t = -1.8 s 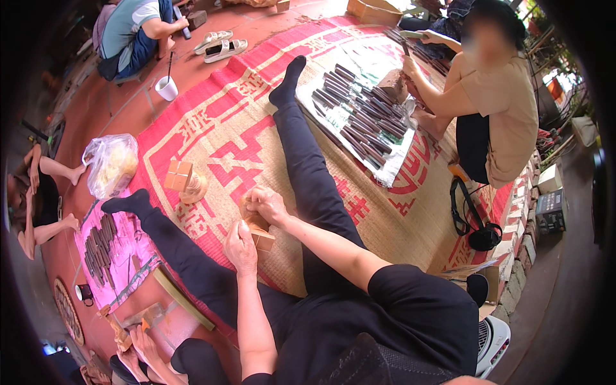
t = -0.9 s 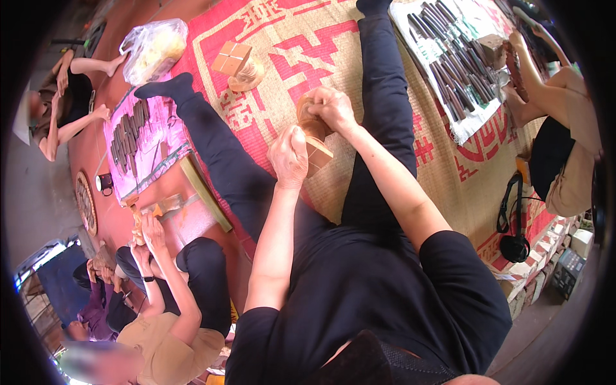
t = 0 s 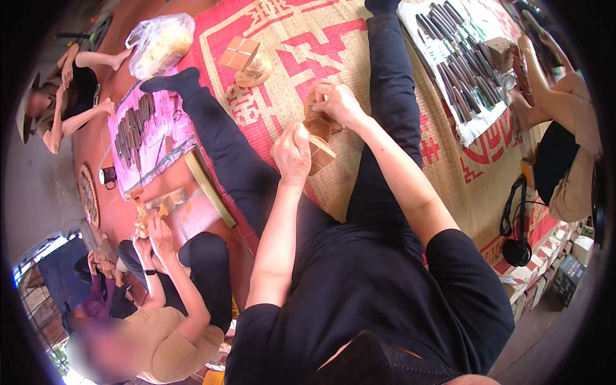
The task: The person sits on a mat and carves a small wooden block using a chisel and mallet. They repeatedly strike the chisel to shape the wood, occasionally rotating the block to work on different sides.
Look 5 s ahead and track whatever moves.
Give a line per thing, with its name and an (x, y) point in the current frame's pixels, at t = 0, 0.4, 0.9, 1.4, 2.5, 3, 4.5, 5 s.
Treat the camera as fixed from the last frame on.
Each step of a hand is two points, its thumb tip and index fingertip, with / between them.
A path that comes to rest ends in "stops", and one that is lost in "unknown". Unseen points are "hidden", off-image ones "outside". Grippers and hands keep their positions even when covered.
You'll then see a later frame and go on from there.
left hand: (300, 125)/(303, 132) (295, 122)/(298, 128) (295, 123)/(299, 128) (304, 113)/(309, 122) (305, 109)/(311, 117) stops
right hand: (316, 109)/(319, 103) (321, 103)/(330, 101) (324, 109)/(330, 105) (337, 99)/(339, 93) (342, 93)/(349, 96) (340, 96)/(347, 98) (338, 96)/(346, 100) (346, 95)/(353, 98)

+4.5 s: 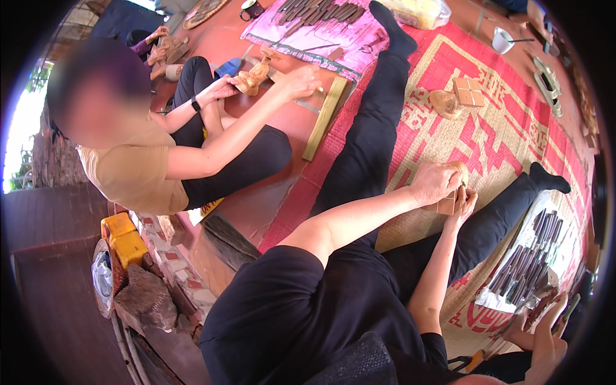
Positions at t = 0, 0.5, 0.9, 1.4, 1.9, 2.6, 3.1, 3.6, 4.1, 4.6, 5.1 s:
carved wooden figurine with square base: (451, 193) (450, 193) (452, 194) (453, 188) (440, 167) (441, 176) stops
small dark piece of sandpaper: (464, 194) (463, 193) (463, 196) (461, 192) (459, 188) (441, 179) (451, 174) (452, 181) (450, 183) stops
left hand: (460, 175)/(451, 181) (459, 175)/(450, 181) (463, 181)/(459, 177) (465, 191)/(462, 182) (440, 149)/(432, 147) (450, 159)/(441, 157) (455, 161)/(445, 160) (456, 161)/(446, 160) (454, 161)/(448, 157) (442, 162)/(436, 160) (446, 157)/(438, 154)
right hand: (463, 185)/(463, 193) (465, 190)/(466, 197) (465, 190)/(466, 197) (466, 189)/(465, 190) (464, 186)/(464, 188) (441, 174)/(444, 176) (449, 173)/(450, 177) (452, 173)/(453, 175) (451, 173)/(452, 176) stops

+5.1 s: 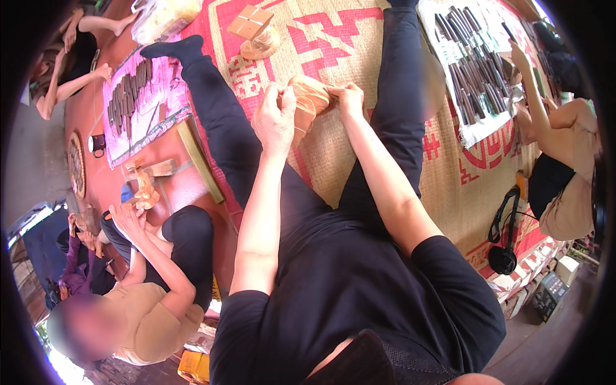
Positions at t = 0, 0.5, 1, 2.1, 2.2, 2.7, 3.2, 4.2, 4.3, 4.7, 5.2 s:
small dark piece of sandpaper: (332, 95) (335, 97) (327, 97) (330, 97) (329, 96) (332, 96) (332, 96) (328, 93) (324, 93) (326, 96) (318, 95)
left hand: (288, 89)/(283, 94) (290, 85)/(285, 93) (286, 91)/(282, 95) (295, 91)/(291, 94) (292, 92)/(288, 95) (296, 93)/(292, 95) stops

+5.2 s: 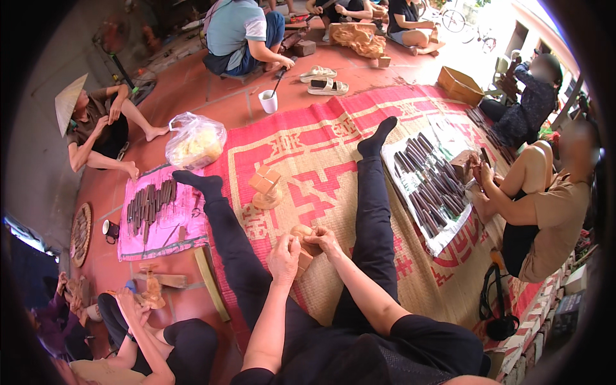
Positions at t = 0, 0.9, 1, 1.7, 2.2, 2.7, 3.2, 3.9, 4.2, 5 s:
right hand: (307, 237)/(314, 238) (309, 238)/(316, 239) (310, 239)/(317, 239) (317, 237)/(324, 238) (320, 235)/(326, 238) (317, 237)/(324, 240) (315, 238)/(321, 239) (315, 233)/(321, 237) (313, 230)/(320, 233) (314, 236)/(319, 237)

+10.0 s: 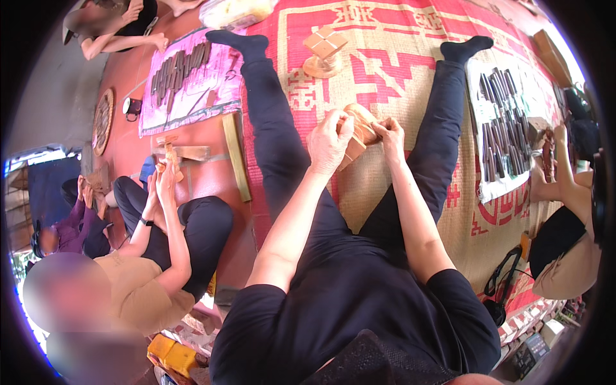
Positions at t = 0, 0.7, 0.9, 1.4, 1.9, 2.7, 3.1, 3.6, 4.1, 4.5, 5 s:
carved wooden figurine with square base: (356, 132) (354, 128) (356, 129) (351, 127) (339, 123) (350, 124) (359, 130) (361, 125) (367, 129) stops
small dark piece of sandpaper: (378, 128) (374, 126) (379, 129) (376, 130) (369, 135) (368, 133) (378, 129) (390, 122) (374, 117) (377, 121) (376, 124)
left hand: (351, 118)/(345, 118) (340, 111)/(335, 112) (342, 113)/(337, 115) (330, 109)/(326, 112) (309, 103)/(311, 106) (360, 145)/(354, 118) (351, 126)/(340, 117) (341, 108)/(342, 113) (354, 120)/(350, 121) (360, 119)/(355, 126) (359, 120)/(354, 126)
right hand: (374, 122)/(381, 128) (373, 120)/(379, 126) (375, 121)/(381, 126) (373, 122)/(379, 128) (368, 122)/(374, 127) (370, 119)/(375, 124) (377, 113)/(382, 118) (392, 111)/(393, 114) (367, 113)/(373, 114) (374, 110)/(382, 114) (372, 114)/(380, 119)

